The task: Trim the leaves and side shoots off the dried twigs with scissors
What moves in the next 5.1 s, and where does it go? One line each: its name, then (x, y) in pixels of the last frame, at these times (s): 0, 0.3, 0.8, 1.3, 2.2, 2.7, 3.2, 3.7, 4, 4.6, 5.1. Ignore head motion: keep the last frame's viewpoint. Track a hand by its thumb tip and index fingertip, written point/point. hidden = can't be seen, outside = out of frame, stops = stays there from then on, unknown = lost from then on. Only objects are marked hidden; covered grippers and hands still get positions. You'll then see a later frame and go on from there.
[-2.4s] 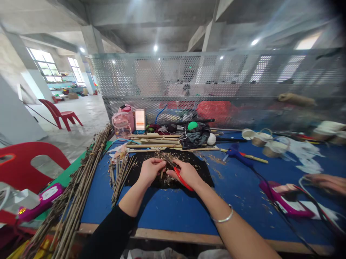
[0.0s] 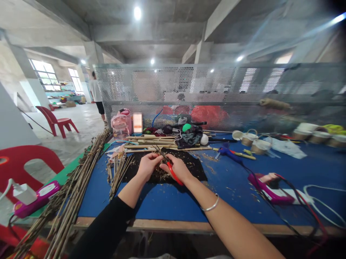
red-handled scissors: (169, 165) (169, 164) (168, 164) (168, 164) (172, 162) (177, 154) (171, 160) (167, 162) stops
left hand: (162, 156)/(160, 158) (164, 158)/(163, 156) (163, 157)/(162, 156) (162, 157)/(162, 157) (166, 160)/(166, 158) (168, 164)/(169, 163) (162, 155)/(162, 155) (164, 156)/(164, 154) (163, 156)/(163, 154) stops
right hand: (161, 166)/(163, 158) (161, 166)/(164, 157) (161, 165)/(163, 159) (160, 167)/(163, 158) (164, 160)/(164, 156) (171, 158)/(169, 154) (163, 163)/(166, 154) (160, 166)/(162, 155) (160, 164)/(161, 157) stops

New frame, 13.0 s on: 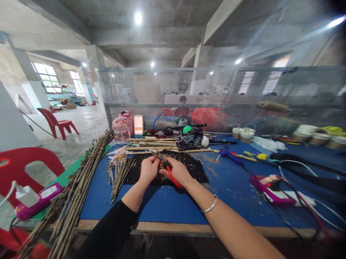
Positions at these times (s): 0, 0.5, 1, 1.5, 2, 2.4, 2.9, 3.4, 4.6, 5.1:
red-handled scissors: (168, 168) (167, 168) (169, 164) (176, 161) (175, 161) (174, 161) (174, 161) (174, 162) (173, 163) (170, 163)
long dried twig: hidden hidden hidden hidden hidden (137, 161) (161, 178) (168, 184) (171, 183) (169, 188)
left hand: (159, 159)/(162, 163) (158, 160)/(160, 166) (156, 160)/(153, 165) (131, 165)/(133, 165) (133, 163)/(135, 163) (140, 162)/(138, 156) (158, 152)/(156, 152) (164, 156)/(162, 158) (163, 157)/(162, 159) (165, 157)/(164, 160)
right hand: (162, 170)/(163, 162) (162, 170)/(166, 169) (165, 166)/(168, 164) (170, 160)/(171, 159) (168, 161)/(169, 159) (168, 162)/(169, 159) (166, 162)/(168, 157) (167, 161)/(169, 157) (166, 164)/(169, 158) (162, 168)/(164, 158)

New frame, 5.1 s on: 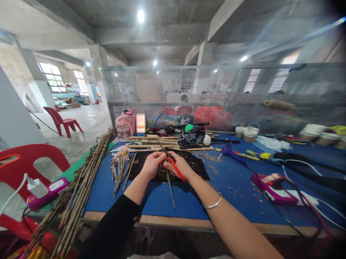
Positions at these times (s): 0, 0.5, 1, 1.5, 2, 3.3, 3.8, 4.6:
long dried twig: (170, 184) (172, 185) (171, 185) (170, 184) (169, 181) (173, 181) (169, 181) (167, 175)
left hand: (166, 154)/(165, 158) (168, 155)/(166, 159) (167, 155)/(165, 158) (166, 154)/(165, 158) (165, 153)/(165, 156) (169, 158)/(168, 155) (167, 156)/(165, 155) (162, 152)/(161, 152)

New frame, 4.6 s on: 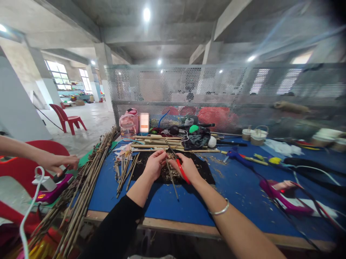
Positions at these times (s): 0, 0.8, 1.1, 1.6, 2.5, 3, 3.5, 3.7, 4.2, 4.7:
left hand: (167, 153)/(165, 152) (167, 152)/(166, 152) (171, 155)/(171, 154) (172, 156)/(171, 155) (170, 155)/(169, 156) (173, 158)/(172, 157) (172, 157)/(171, 158) (173, 157)/(170, 158) (171, 157)/(167, 158) (172, 158)/(165, 159)
right hand: (171, 161)/(173, 156) (174, 159)/(176, 153) (169, 164)/(171, 155) (167, 166)/(169, 158) (168, 164)/(169, 159) (169, 165)/(171, 159) (168, 164)/(170, 160) (168, 164)/(171, 159) (169, 166)/(170, 160) (168, 165)/(170, 165)

